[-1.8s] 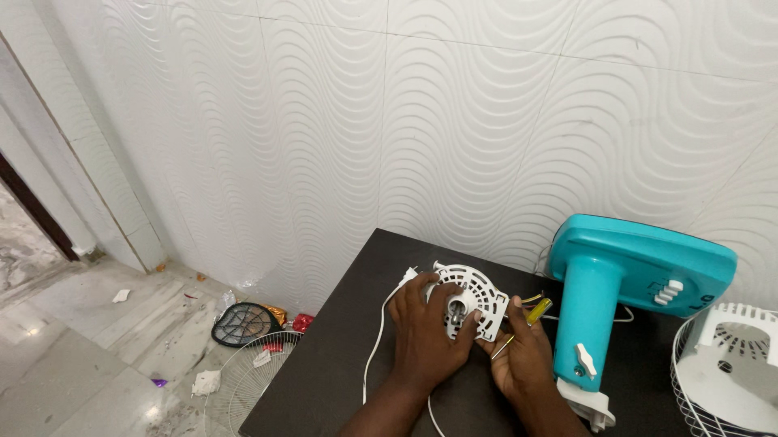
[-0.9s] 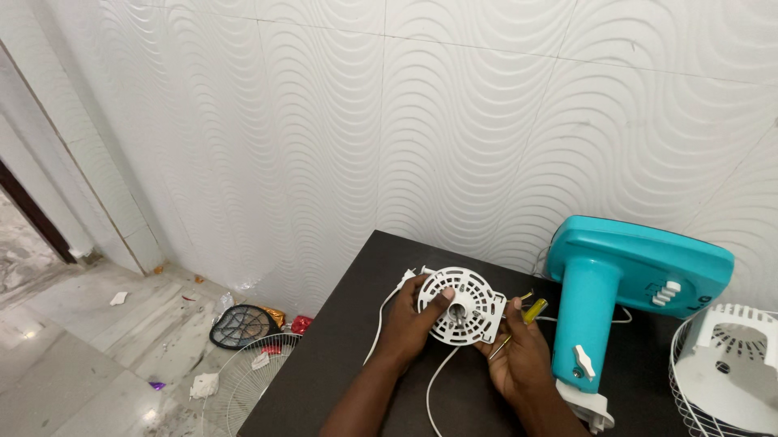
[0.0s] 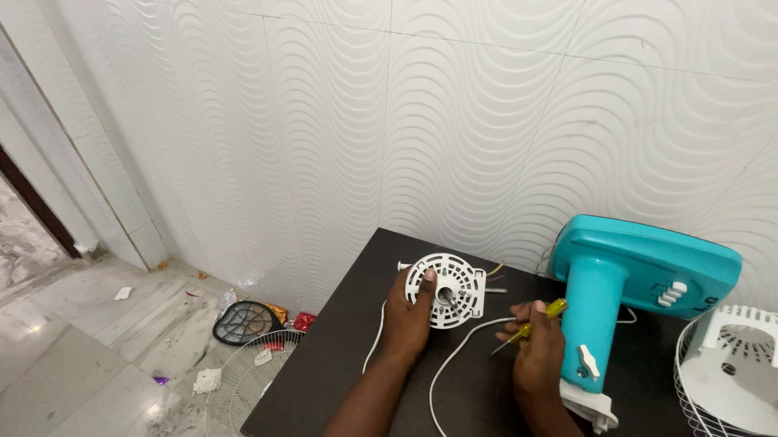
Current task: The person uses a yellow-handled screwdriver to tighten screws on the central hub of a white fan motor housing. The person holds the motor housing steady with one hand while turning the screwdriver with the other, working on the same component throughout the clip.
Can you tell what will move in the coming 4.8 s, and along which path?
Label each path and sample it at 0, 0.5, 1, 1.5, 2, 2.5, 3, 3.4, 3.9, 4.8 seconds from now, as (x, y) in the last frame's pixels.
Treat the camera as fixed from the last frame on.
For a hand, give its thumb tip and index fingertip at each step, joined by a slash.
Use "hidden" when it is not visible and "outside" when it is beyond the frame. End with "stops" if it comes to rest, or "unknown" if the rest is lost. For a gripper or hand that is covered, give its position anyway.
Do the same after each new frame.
white fan motor housing: (444, 290) (443, 291) (443, 291) (443, 292) (447, 292) (429, 281) (431, 281) (436, 283) stops
yellow-handled screwdriver: (532, 325) (498, 328) (495, 327) (494, 328) (498, 326) (483, 313) stops
left hand: (432, 270)/(427, 272) (430, 270)/(430, 273) (429, 272)/(429, 274) (431, 271)/(426, 270) (439, 275)/(423, 264) (416, 269)/(402, 256) (421, 271)/(396, 256) (429, 274)/(403, 256) (435, 277)/(407, 257) (435, 275)/(408, 258)
right hand: (544, 303)/(523, 307) (482, 325)/(495, 312) (483, 330)/(490, 313) (483, 328)/(489, 313) (483, 324)/(485, 317) (479, 323)/(488, 308) (476, 320)/(489, 310) (480, 315)/(491, 336) (472, 322)/(493, 324) (478, 319)/(488, 326)

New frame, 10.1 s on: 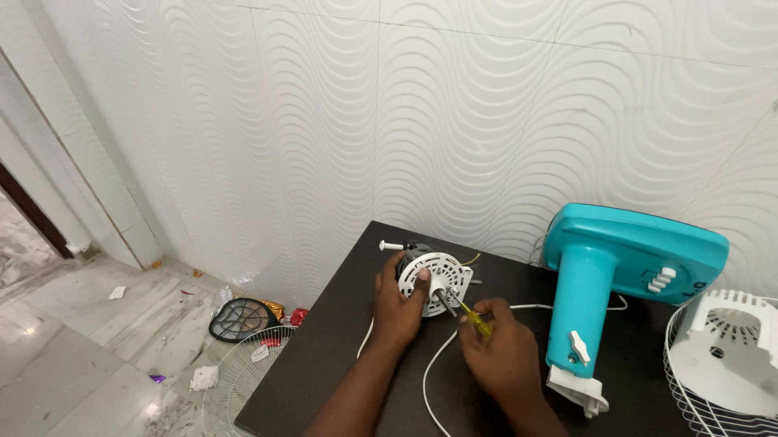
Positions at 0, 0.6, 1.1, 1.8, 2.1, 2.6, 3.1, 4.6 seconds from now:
right hand: (464, 318)/(480, 310) (464, 321)/(478, 312) (462, 325)/(477, 310) (464, 318)/(473, 313) (468, 312)/(471, 331) (464, 319)/(474, 314) (470, 315)/(471, 324) (466, 317)/(469, 325)

